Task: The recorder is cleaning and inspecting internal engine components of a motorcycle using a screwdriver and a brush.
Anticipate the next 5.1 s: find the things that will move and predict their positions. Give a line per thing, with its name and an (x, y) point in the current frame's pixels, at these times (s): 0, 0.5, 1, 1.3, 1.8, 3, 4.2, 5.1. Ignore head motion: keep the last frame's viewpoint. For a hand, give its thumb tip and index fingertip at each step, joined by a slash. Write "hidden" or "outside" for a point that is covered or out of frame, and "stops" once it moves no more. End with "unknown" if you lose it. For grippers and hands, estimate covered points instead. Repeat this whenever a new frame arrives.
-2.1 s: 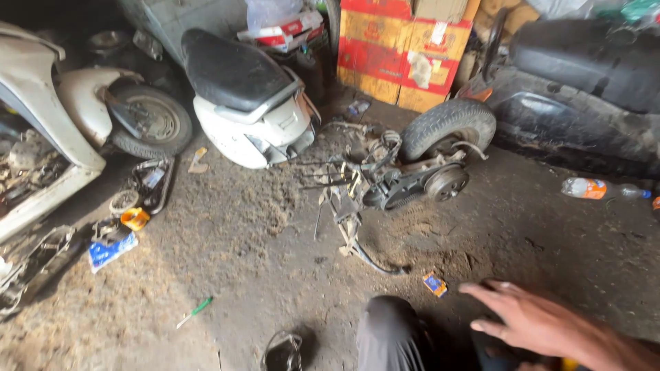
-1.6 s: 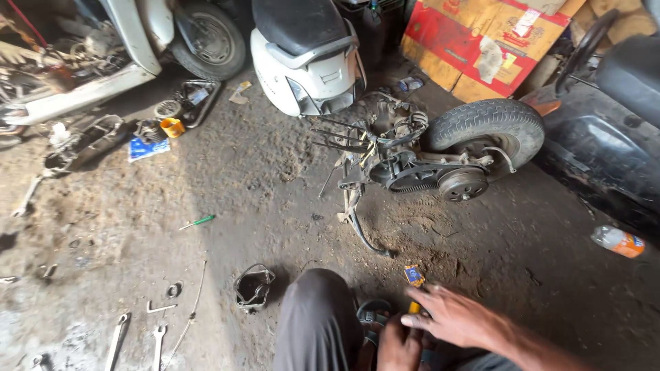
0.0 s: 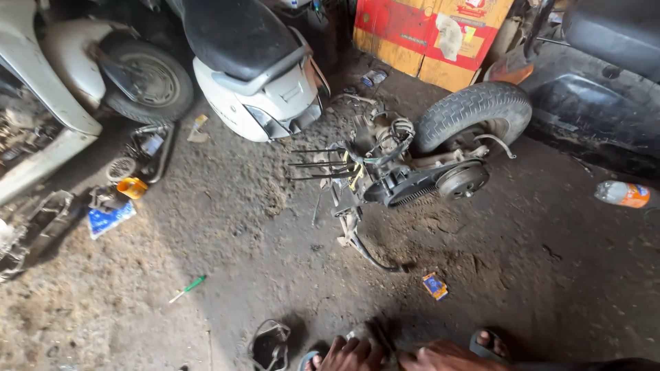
yellow-handled paint brush: hidden hidden (415, 301) (426, 176) (384, 164) hidden hidden (436, 155)

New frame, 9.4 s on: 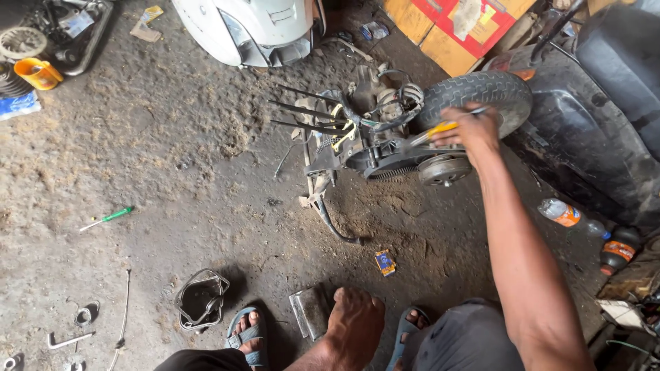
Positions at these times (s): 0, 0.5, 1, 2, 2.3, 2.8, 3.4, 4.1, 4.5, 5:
yellow-handled paint brush: (441, 129) (422, 135) (433, 127) (441, 129) (450, 123) (453, 130) (446, 138) (451, 137) (453, 131) (454, 130)
right hand: (439, 114)/(444, 119) (426, 111)/(431, 121) (444, 107)/(449, 120) (444, 112)/(450, 123) (447, 110)/(452, 119) (460, 108)/(465, 120) (455, 116)/(461, 124) (449, 126)/(457, 126) (454, 122)/(455, 124) (453, 114)/(458, 123)

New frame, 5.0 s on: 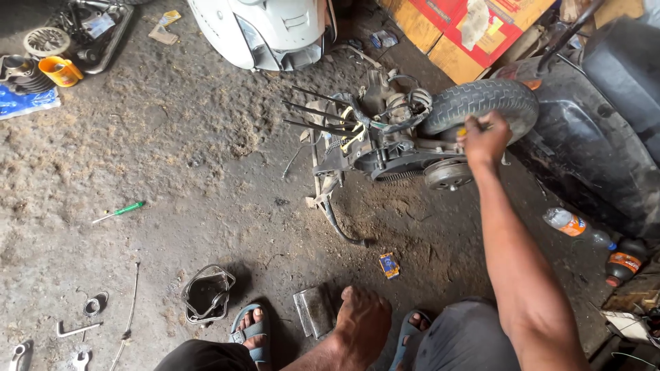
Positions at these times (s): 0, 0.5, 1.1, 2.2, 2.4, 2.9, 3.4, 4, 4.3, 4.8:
yellow-handled paint brush: (462, 132) (453, 121) (474, 122) (456, 70) (499, 77) (507, 126) (472, 132) (455, 126) (477, 121) (485, 130)
right hand: (461, 117)/(466, 125) (460, 101)/(455, 116) (490, 106)/(486, 105) (476, 37)/(458, 57) (518, 60)/(511, 64) (514, 117)/(511, 121) (487, 118)/(484, 122) (468, 111)/(468, 116) (486, 110)/(489, 116) (491, 130)/(492, 131)

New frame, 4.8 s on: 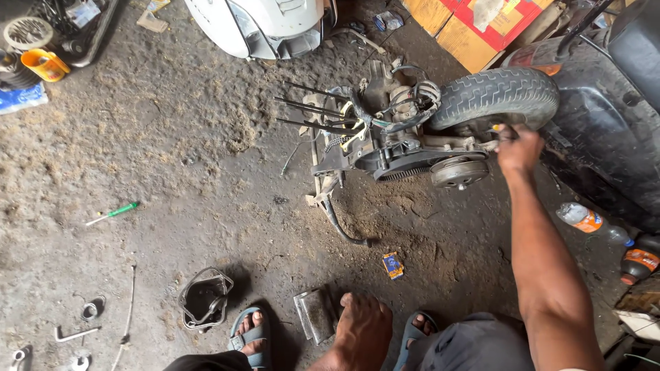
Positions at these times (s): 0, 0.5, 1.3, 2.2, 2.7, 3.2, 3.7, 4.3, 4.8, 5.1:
yellow-handled paint brush: (497, 128) (468, 121) (490, 122) (460, 129) (472, 121) (513, 130) (508, 137) (493, 118) (472, 123) (478, 120)
left hand: (378, 340)/(372, 311) (386, 340)/(375, 310) (388, 351)/(378, 311) (390, 353)/(378, 311) (385, 340)/(377, 308) (383, 332)/(375, 309) (384, 340)/(375, 308) (379, 334)/(374, 305) stops
right hand: (504, 127)/(504, 128) (478, 121)/(479, 123) (490, 121)/(493, 126) (462, 125)/(470, 121) (480, 113)/(485, 116) (517, 128)/(518, 132) (523, 137)/(522, 143) (505, 118)/(505, 121) (479, 124)/(481, 121) (479, 122)/(480, 120)

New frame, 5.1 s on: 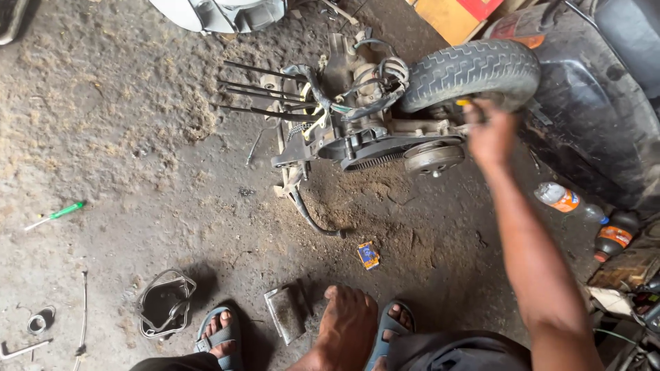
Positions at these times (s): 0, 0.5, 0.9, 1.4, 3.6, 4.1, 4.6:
yellow-handled paint brush: (464, 103) (430, 112) (453, 101) (484, 105) (493, 130) (503, 125) (489, 130)
left hand: (367, 333)/(359, 302) (363, 336)/(354, 301) (363, 333)/(353, 300) (368, 336)/(347, 294) (338, 308)/(332, 297) unknown
right hand: (465, 105)/(466, 104) (437, 112)/(438, 108) (460, 102)/(466, 98) (496, 108)/(494, 104) (489, 147)/(497, 149) (499, 146)/(511, 146) (489, 142)/(495, 146)

